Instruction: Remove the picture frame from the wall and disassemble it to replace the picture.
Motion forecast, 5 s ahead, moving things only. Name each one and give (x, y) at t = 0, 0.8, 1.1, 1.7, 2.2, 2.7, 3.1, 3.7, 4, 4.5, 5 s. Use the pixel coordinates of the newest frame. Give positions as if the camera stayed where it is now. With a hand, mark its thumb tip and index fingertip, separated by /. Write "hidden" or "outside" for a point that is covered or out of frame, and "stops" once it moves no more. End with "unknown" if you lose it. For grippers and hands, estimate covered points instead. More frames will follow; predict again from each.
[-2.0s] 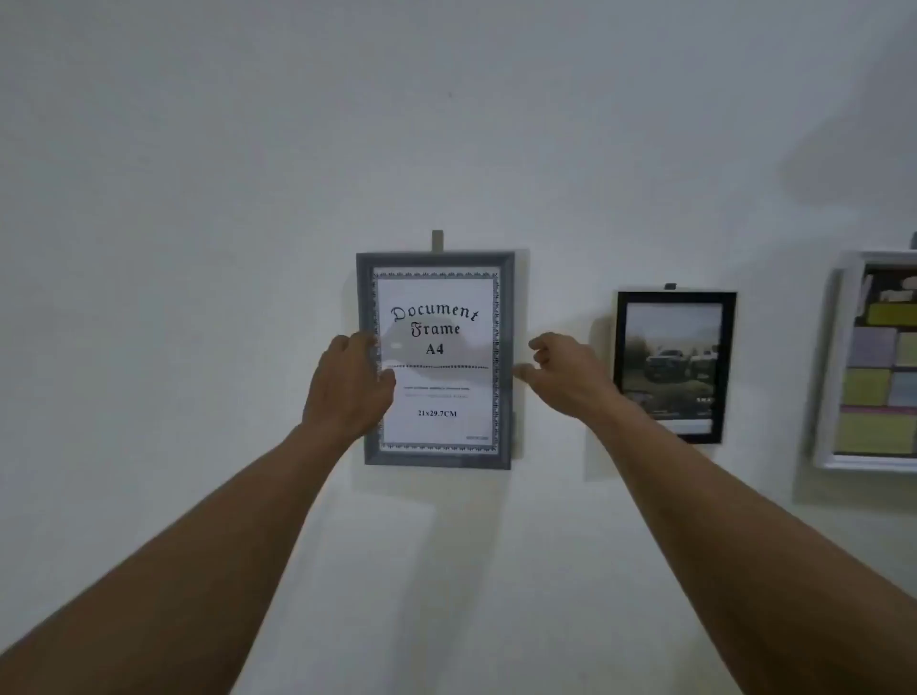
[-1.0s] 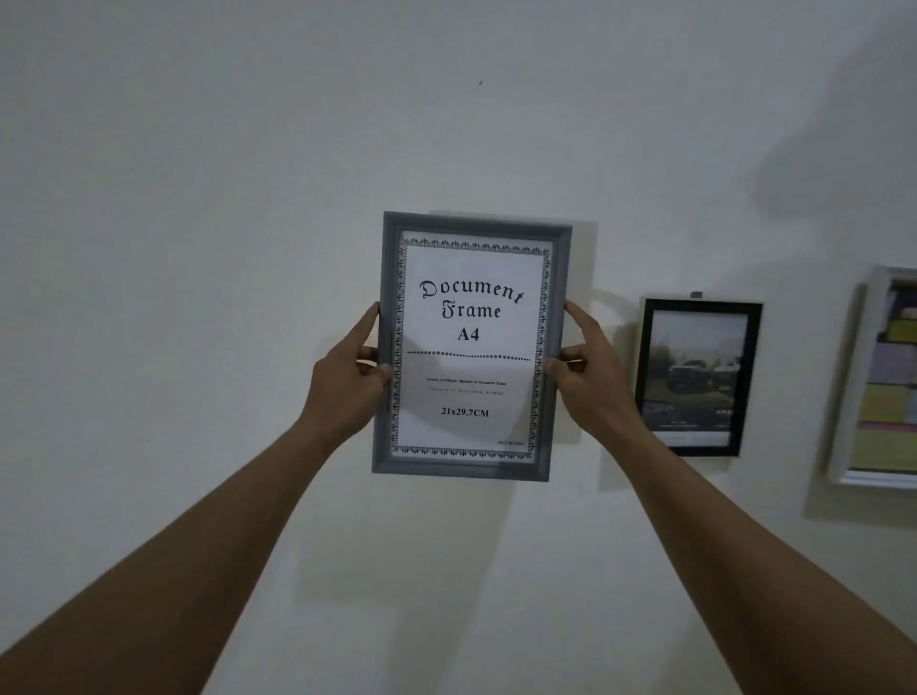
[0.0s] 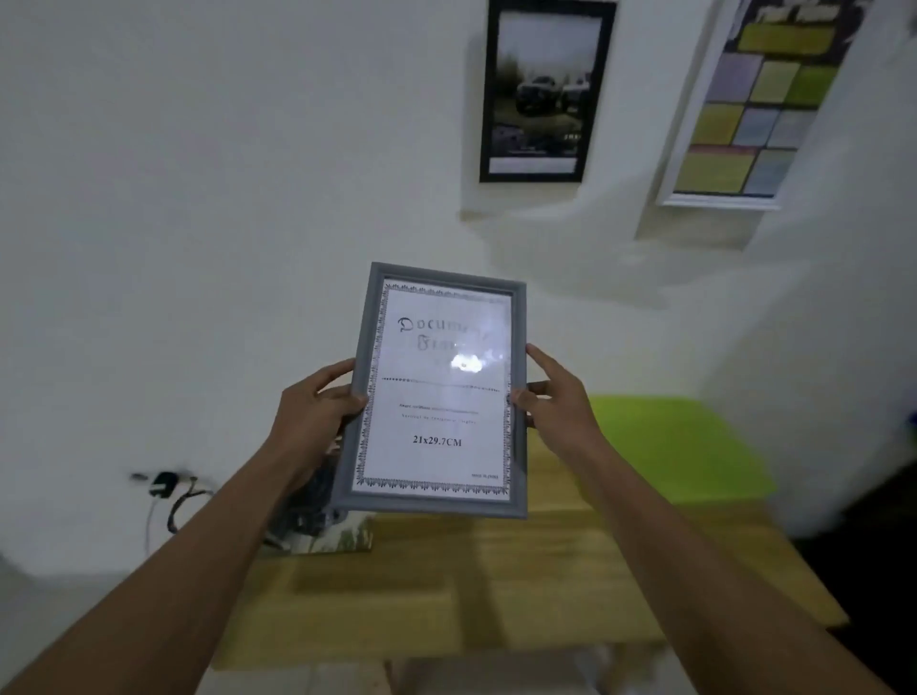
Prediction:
gray picture frame: (440, 390) (464, 461) (473, 458) (484, 513) (477, 526) (480, 533) stops
stained brown backing board: hidden hidden hidden (485, 511) (478, 524) (481, 530) (480, 530) (478, 532) (477, 529) (481, 525) (487, 523)
white "Document Frame A4" paper sheet: (440, 390) (464, 465) (475, 483) hidden hidden hidden hidden hidden hidden hidden hidden
left hand: (361, 405)/(363, 366) (434, 488)/(431, 432) (473, 489)/(460, 440) (441, 515)/(424, 488) (444, 522)/(431, 488) (448, 527)/(435, 507) (442, 572)/(423, 510) (421, 581)/(420, 507) (422, 582)/(421, 505) (423, 582)/(422, 506) (429, 547)/(434, 504)
right hand: (515, 394)/(524, 346) (465, 434)/(476, 417) (454, 415)/(478, 380) (527, 467)/(525, 436) (533, 509)/(525, 474) (532, 514)/(529, 510) (511, 507)/(517, 478) (500, 503)/(505, 485) (501, 501)/(507, 475) (511, 490)/(507, 467) (516, 486)/(514, 462)

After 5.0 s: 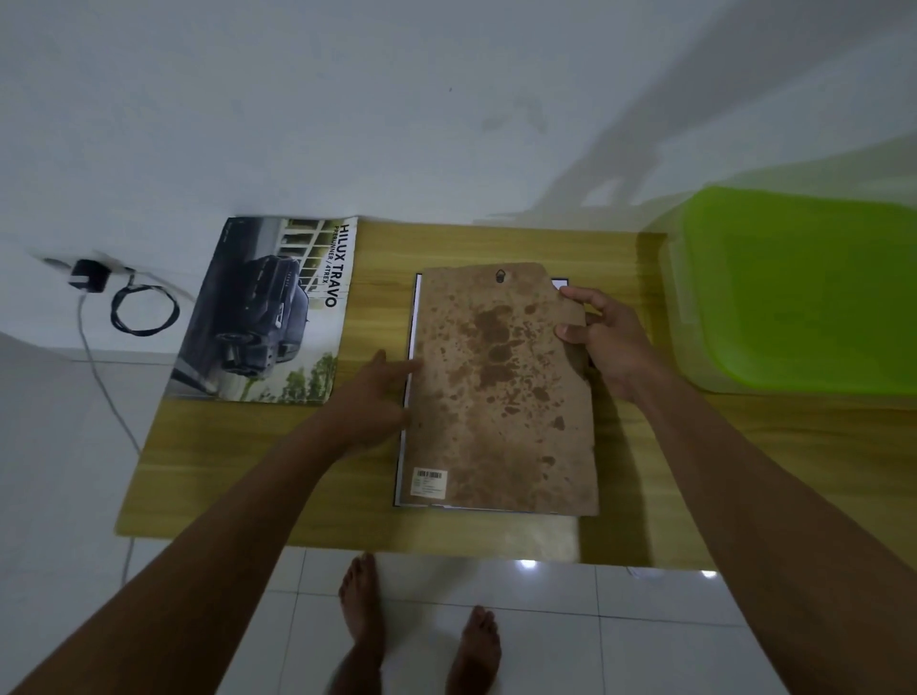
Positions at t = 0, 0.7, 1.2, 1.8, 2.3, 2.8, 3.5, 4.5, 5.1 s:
stained brown backing board: (500, 387) (505, 359) (613, 331) (795, 319) (805, 307) stops
white "Document Frame A4" paper sheet: hidden (489, 381) (489, 381) (489, 381) (489, 381) (489, 381) (489, 381) (481, 382) (466, 376)
left hand: (406, 414)/(420, 349) (400, 369)/(404, 308) (488, 321)/(488, 253) (736, 321)/(695, 257) (739, 296)/(697, 251) (549, 351)/(528, 327) (432, 430)/(406, 381) (413, 410)/(411, 388) (397, 398)/(394, 330)
right hand: (556, 331)/(558, 292) (572, 320)/(602, 263) (713, 304)/(739, 256) (887, 323)/(902, 281) (906, 293)/(905, 285) (659, 327)/(660, 306) (523, 415)/(551, 368) (522, 387)/(556, 370) (516, 364)/(538, 376)

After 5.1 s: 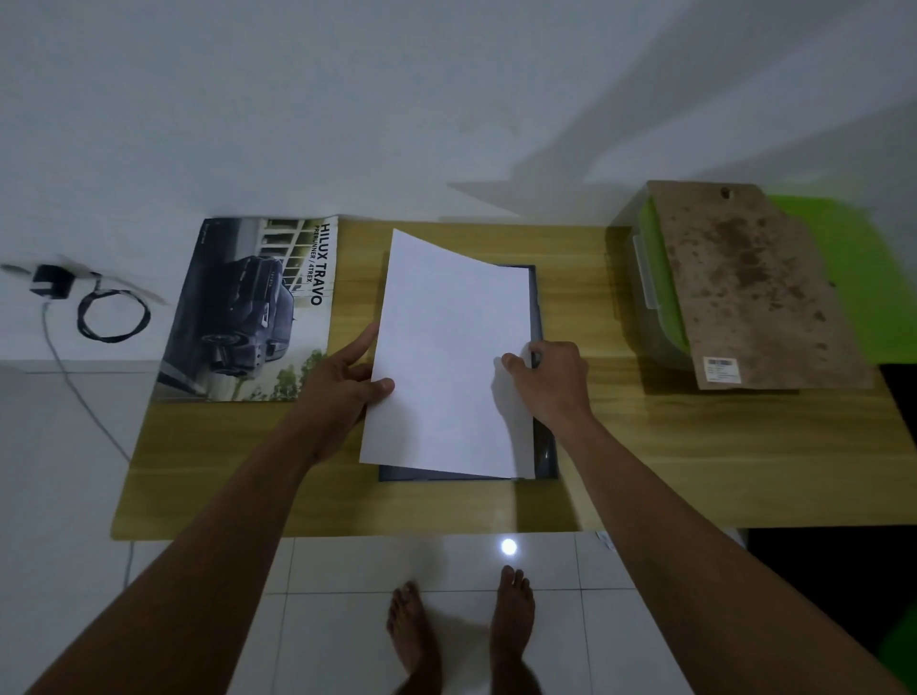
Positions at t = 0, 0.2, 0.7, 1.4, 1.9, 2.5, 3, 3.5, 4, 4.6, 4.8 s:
white "Document Frame A4" paper sheet: (453, 365) (446, 363) (443, 371) (448, 368) (453, 361) (459, 336) (516, 391) (577, 375) (575, 488) (624, 493) (626, 488)
left hand: (391, 389)/(384, 325) (383, 382)/(381, 319) (373, 410)/(396, 339) (375, 411)/(396, 334) (376, 393)/(397, 320) (383, 367)/(376, 289) (482, 373)/(491, 306) (507, 374)/(491, 327) (518, 501)/(520, 423) (582, 508)/(587, 462) (584, 500)/(566, 464)
right hand: (499, 352)/(520, 362) (501, 355)/(522, 366) (494, 370)/(516, 352) (511, 365)/(512, 343) (526, 342)/(532, 317) (537, 296)/(546, 283) (527, 253)/(537, 216) (727, 330)/(728, 273) (679, 479)/(691, 413) (721, 476)/(698, 445) (722, 475)/(716, 446)

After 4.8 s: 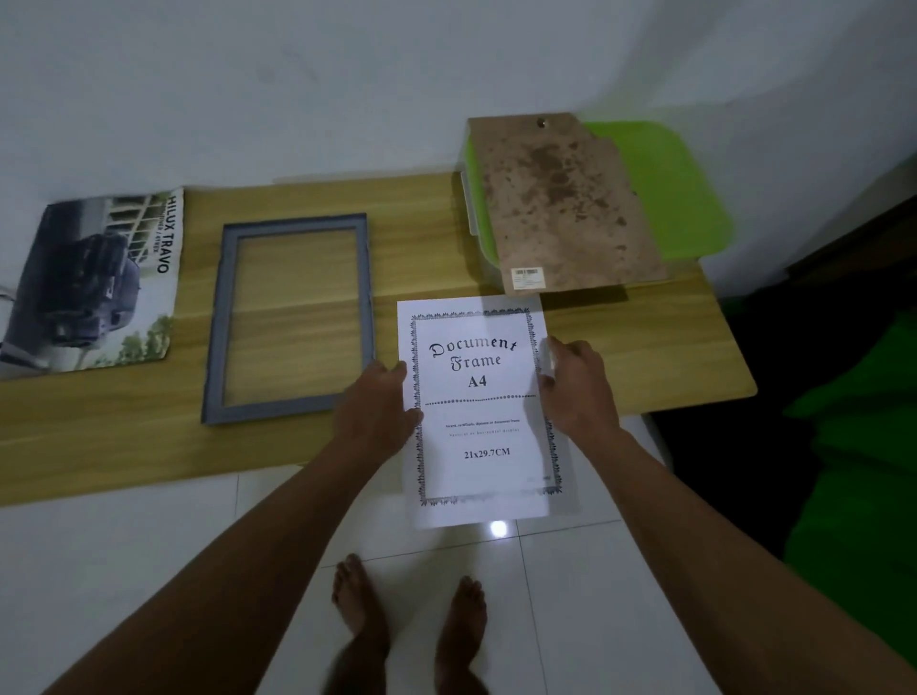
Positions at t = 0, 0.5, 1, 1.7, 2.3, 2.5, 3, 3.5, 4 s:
white "Document Frame A4" paper sheet: (481, 408) (483, 399) (503, 390) stops
Hilux Travo car brochure: (93, 282) (93, 282) (93, 282) (93, 282) (90, 282) (91, 281) (85, 278) (68, 262) outside
left hand: (420, 416)/(403, 386) (429, 405)/(414, 373) (371, 382)/(356, 373) (36, 320)/(32, 314) (59, 330)/(33, 305) (55, 327)/(27, 304) (9, 311)/outside outside outside
right hand: (548, 377)/(545, 353) (526, 378)/(533, 343) (468, 343)/(473, 315) (134, 300)/(156, 291) (140, 293)/(166, 276) (141, 293)/(168, 277) (136, 300)/(170, 267) (134, 270)/(165, 252) (84, 193)/(127, 175)

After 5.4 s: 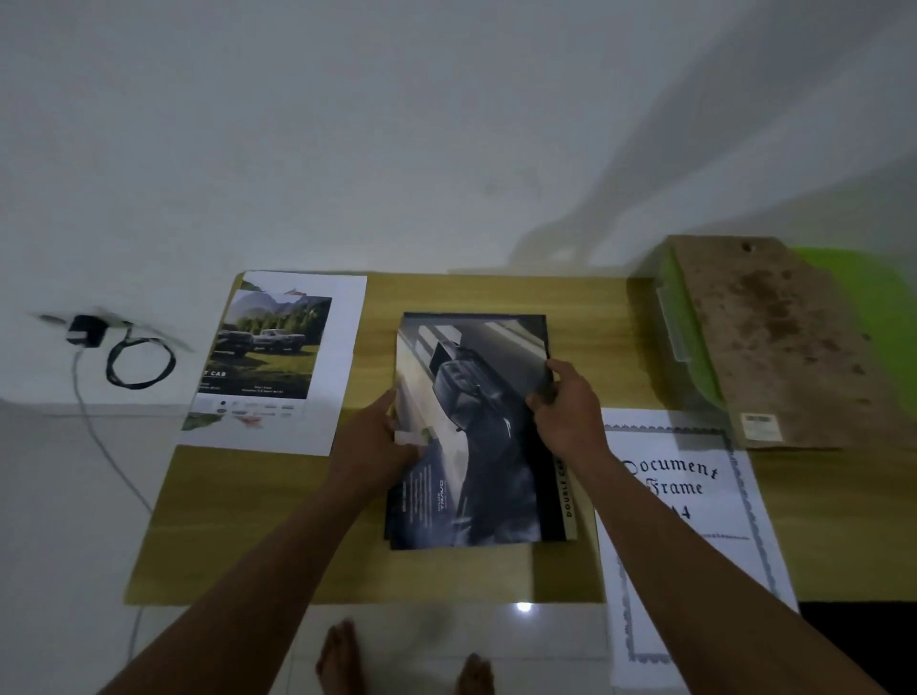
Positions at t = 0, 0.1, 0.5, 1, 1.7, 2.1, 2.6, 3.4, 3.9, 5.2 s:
stained brown backing board: (778, 341) (778, 341) (778, 341) (778, 341) (778, 341) (778, 341) (778, 341) (778, 341) (778, 341) (744, 344)
Hilux Travo car brochure: (479, 430) (478, 429) (477, 425) (477, 424) (477, 426) (475, 424) (473, 419) (475, 413) (475, 415) (538, 330)
left hand: (432, 439)/(408, 384) (433, 435)/(409, 386) (448, 452)/(422, 390) (455, 450)/(430, 386) (446, 405)/(444, 342) (450, 401)/(447, 332) (461, 381)/(440, 328) (450, 452)/(428, 375) (449, 459)/(427, 377) (772, 339)/(737, 315)
right hand: (533, 398)/(545, 363) (533, 396)/(546, 367) (500, 421)/(517, 374) (498, 425)/(518, 373) (490, 413)/(510, 351) (492, 405)/(511, 348) (501, 394)/(518, 342) (506, 446)/(518, 384) (501, 462)/(519, 390) (866, 366)/(874, 340)

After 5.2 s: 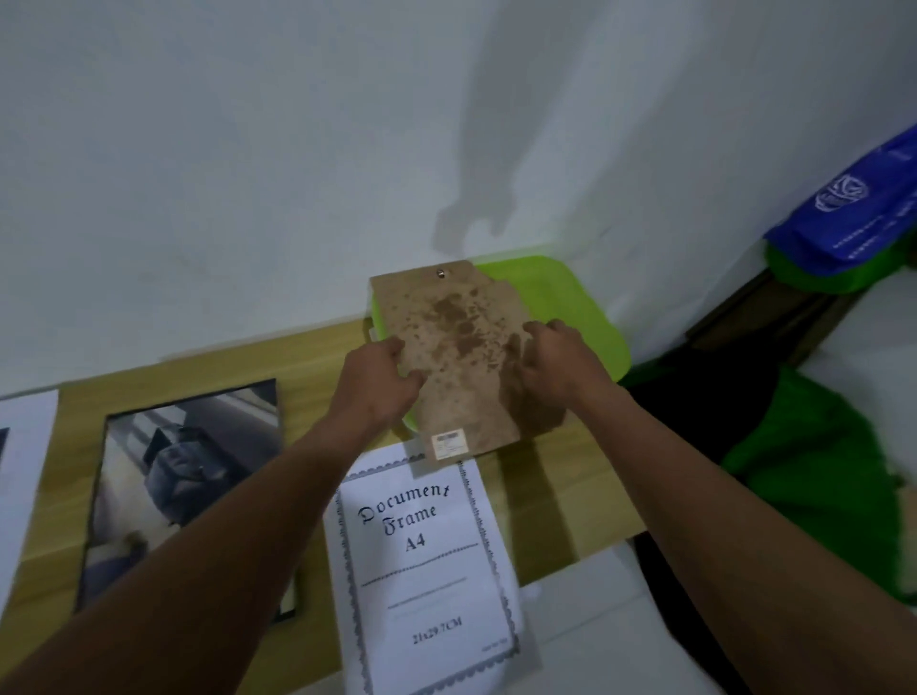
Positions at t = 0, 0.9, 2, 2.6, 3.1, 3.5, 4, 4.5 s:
stained brown backing board: (461, 358) (411, 365) (205, 514) (209, 521) (210, 516) (211, 518) (210, 517) (218, 514)
left hand: (425, 367)/(406, 348) (334, 401)/(313, 349) (99, 584)/(81, 510) (116, 575)/(107, 510) (162, 561)/(130, 490) (169, 555)/(145, 460) (167, 515)/(149, 426) (172, 503)/(186, 422)
right hand: (518, 365)/(530, 337) (469, 393)/(488, 329) (238, 551)/(283, 457) (247, 556)/(282, 459) (224, 552)/(271, 472) (229, 550)/(267, 444) (225, 535)/(264, 442) (234, 519)/(223, 426)

